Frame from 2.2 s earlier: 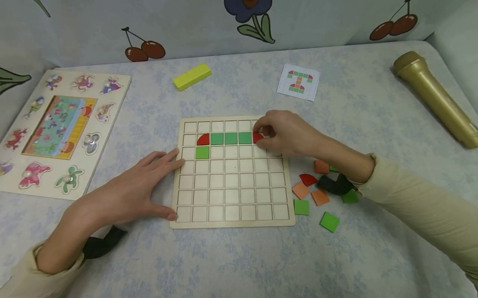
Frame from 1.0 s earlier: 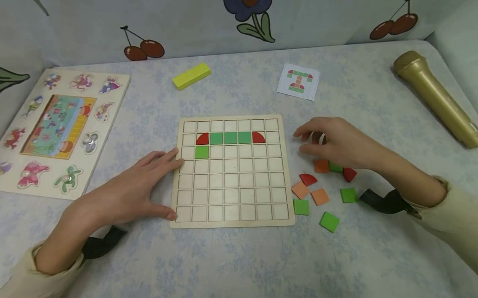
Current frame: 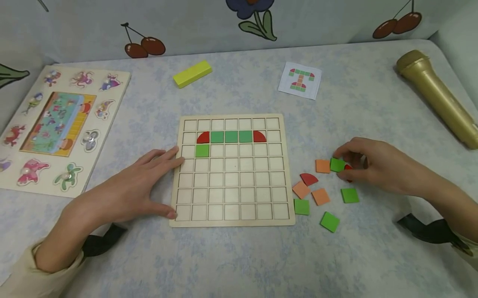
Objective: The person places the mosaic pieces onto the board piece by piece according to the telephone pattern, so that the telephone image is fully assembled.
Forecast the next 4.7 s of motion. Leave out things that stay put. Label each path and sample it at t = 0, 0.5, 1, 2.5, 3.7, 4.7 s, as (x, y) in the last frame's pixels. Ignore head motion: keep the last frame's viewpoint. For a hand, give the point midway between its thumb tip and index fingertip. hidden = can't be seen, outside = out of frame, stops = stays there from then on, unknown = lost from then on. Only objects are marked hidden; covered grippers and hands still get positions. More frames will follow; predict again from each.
green square tile: (338, 165) (338, 163) (315, 153) (260, 149) stops
right hand: (341, 170) (342, 168) (318, 158) (263, 149) (320, 164) (325, 170)

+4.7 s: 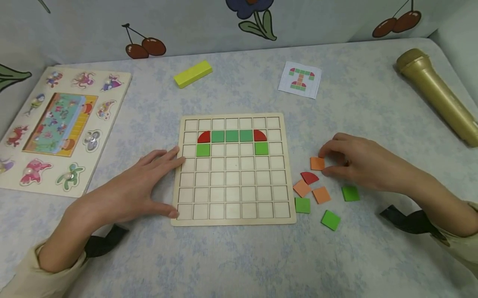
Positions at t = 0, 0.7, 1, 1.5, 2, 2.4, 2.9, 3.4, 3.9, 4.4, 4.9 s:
orange square tile: (317, 164) (281, 155) (250, 153) (235, 151) stops
right hand: (326, 169) (289, 160) (259, 158) (243, 153) (241, 152) (241, 152) (240, 151) (240, 151) (246, 151) (292, 174) (299, 188)

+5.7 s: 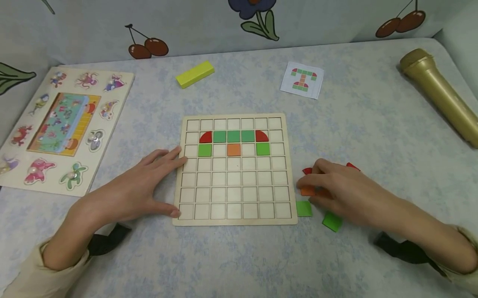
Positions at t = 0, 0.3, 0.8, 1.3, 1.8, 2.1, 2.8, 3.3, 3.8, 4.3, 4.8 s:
orange square tile: (308, 190) (306, 190) (288, 180) (237, 168) (234, 166) stops
right hand: (307, 198) (304, 196) (287, 185) (238, 170) (237, 167) (237, 167) (238, 165) (246, 166) (292, 182) (329, 201) (331, 202)

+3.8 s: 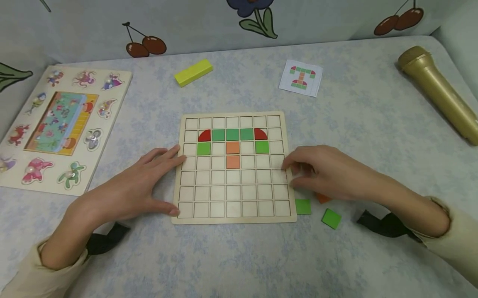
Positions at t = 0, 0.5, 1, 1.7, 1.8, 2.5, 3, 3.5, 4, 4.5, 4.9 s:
orange square tile: (323, 198) (323, 193) (323, 193) (283, 177) (269, 176) (234, 177) stops
right hand: (291, 181) (328, 199) (330, 200) (288, 185) (275, 182) (240, 181) (241, 180) (240, 179) (242, 180) (276, 186) (303, 201)

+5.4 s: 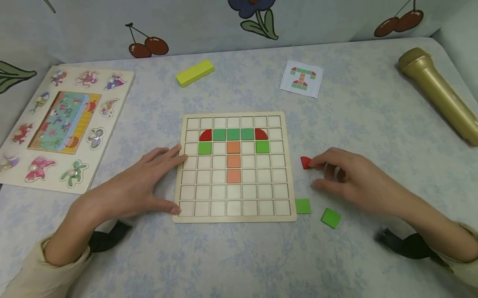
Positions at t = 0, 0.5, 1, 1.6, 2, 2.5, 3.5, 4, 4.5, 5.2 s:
red quarter-circle tile: (306, 162) (306, 165) (306, 166) (300, 168) (270, 167) (220, 175) stops
right hand: (315, 179) (307, 173) (307, 172) (304, 173) (273, 172) (223, 179) (221, 181) (234, 178) (303, 171) (355, 169)

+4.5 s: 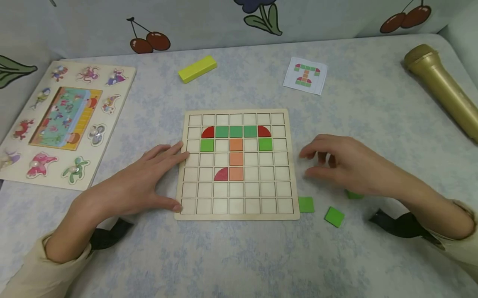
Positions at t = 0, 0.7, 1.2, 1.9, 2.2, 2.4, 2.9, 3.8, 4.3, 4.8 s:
red quarter-circle tile: (355, 167) (355, 168) (353, 167) (320, 167) (288, 167) (275, 170) (257, 168) (252, 174) stops
right hand: (307, 169) (359, 168) (357, 174) (320, 174) (287, 177) (274, 178) (253, 173) (252, 177) (253, 181) (260, 181)

